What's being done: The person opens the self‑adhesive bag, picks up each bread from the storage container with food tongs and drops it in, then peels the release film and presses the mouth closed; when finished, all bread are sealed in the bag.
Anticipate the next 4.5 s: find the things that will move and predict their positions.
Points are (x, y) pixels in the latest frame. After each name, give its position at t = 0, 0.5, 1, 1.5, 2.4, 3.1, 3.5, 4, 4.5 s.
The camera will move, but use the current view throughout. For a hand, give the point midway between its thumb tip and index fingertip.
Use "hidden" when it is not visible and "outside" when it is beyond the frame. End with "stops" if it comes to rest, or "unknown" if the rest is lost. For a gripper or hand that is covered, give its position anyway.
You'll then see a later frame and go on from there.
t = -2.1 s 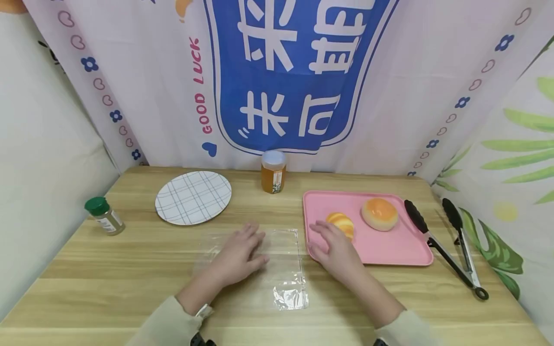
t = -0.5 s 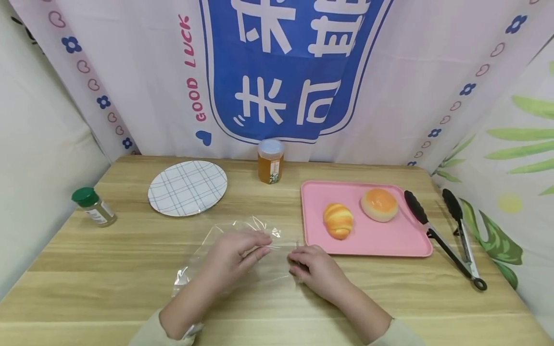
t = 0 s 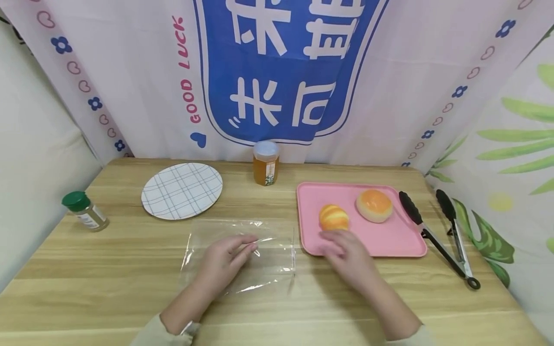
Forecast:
black and steel food tongs: (441, 235) (441, 235) (440, 233) (440, 229) (392, 226) (393, 225) (384, 227) (342, 255) (306, 256)
round bread bun: (374, 205) (374, 205) (374, 205) (374, 205) (374, 205) (375, 204) (359, 205) (307, 247) (276, 256)
right hand: (314, 240) (432, 222) (436, 233) (432, 230) (388, 230) (389, 229) (380, 232) (340, 258) (310, 259)

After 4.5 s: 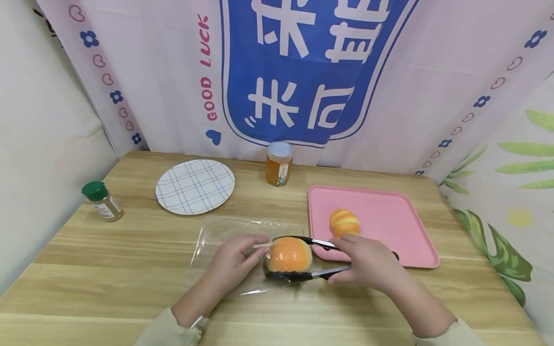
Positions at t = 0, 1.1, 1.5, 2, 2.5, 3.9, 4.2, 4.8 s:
black and steel food tongs: (320, 259) (312, 263) (296, 263) (281, 265) (278, 268) (273, 267) (273, 268) (311, 260)
round bread bun: (289, 258) (280, 260) (268, 258) (237, 250) (229, 256) (225, 257) (224, 256) (220, 252)
left hand: (262, 245) (269, 249) (271, 255) (275, 257) (275, 258) (277, 256) (272, 252) (267, 246)
right hand: (322, 262) (312, 266) (295, 264) (278, 266) (270, 268) (264, 268) (266, 267) (308, 262)

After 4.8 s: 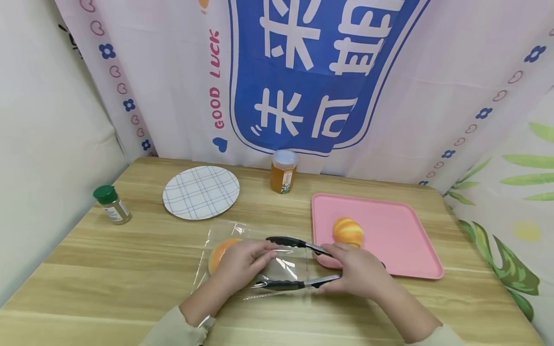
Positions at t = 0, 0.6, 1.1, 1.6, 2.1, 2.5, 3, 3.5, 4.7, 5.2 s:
black and steel food tongs: (313, 266) (372, 250) (391, 245) (376, 254) (368, 271) (352, 268) (330, 270) (314, 271) (340, 268) (413, 253)
striped croissant: (348, 234) (348, 234) (347, 234) (328, 244) (316, 263) (305, 262) (285, 263) (275, 261) stops
right hand: (310, 268) (366, 254) (385, 250) (371, 259) (364, 275) (350, 273) (327, 272) (312, 275) (337, 271) (411, 256)

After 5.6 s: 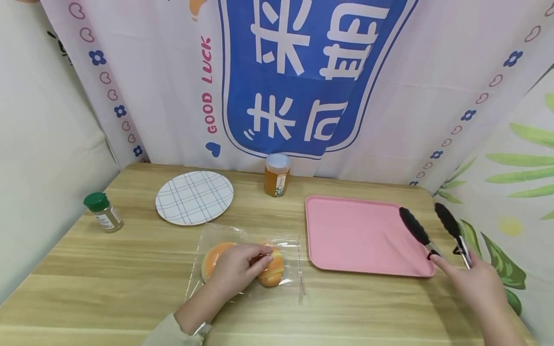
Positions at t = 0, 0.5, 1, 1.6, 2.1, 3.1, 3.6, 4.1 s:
black and steel food tongs: (448, 249) (459, 255) (457, 254) (461, 259) stops
round bread bun: (219, 260) (219, 260) (219, 260) (219, 260) (219, 267) (232, 278) (234, 276) (237, 277)
striped croissant: (270, 267) (270, 267) (270, 267) (272, 266) (271, 257) (268, 255) (267, 254) (270, 247)
left hand: (266, 255) (265, 255) (266, 255) (266, 251) (264, 241) (255, 219) (262, 229) (248, 219)
right hand: (445, 249) (457, 255) (454, 256) (387, 240) (305, 272) (283, 270) (283, 270) (294, 258)

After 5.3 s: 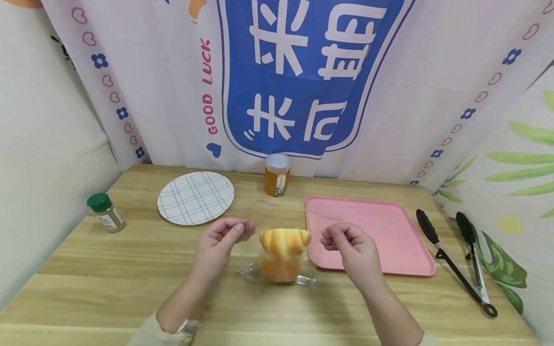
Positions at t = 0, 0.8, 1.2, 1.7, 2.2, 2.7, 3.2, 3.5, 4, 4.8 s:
left hand: (239, 224) (238, 230) (243, 227) (250, 226) (257, 233) (256, 235) stops
right hand: (322, 230) (326, 232) (328, 223) (263, 233) (256, 230) (254, 231) (258, 231) (262, 231) (270, 231) (260, 231)

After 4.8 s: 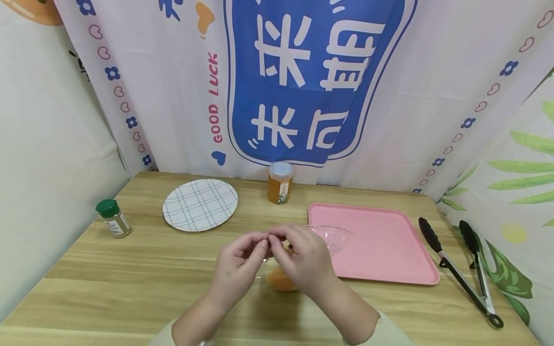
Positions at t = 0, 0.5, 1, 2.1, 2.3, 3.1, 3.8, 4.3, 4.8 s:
striped croissant: hidden (285, 255) (293, 257) (298, 260) stops
thin clear release film strip: hidden (278, 234) (299, 227) (342, 231) (351, 232) (376, 232) (397, 237) (433, 245) (427, 285)
left hand: (263, 241) (260, 237) (254, 234) stops
right hand: (264, 235) (273, 233) (301, 233) (362, 233) (373, 234) (406, 233) (438, 239) (462, 250) (442, 277)

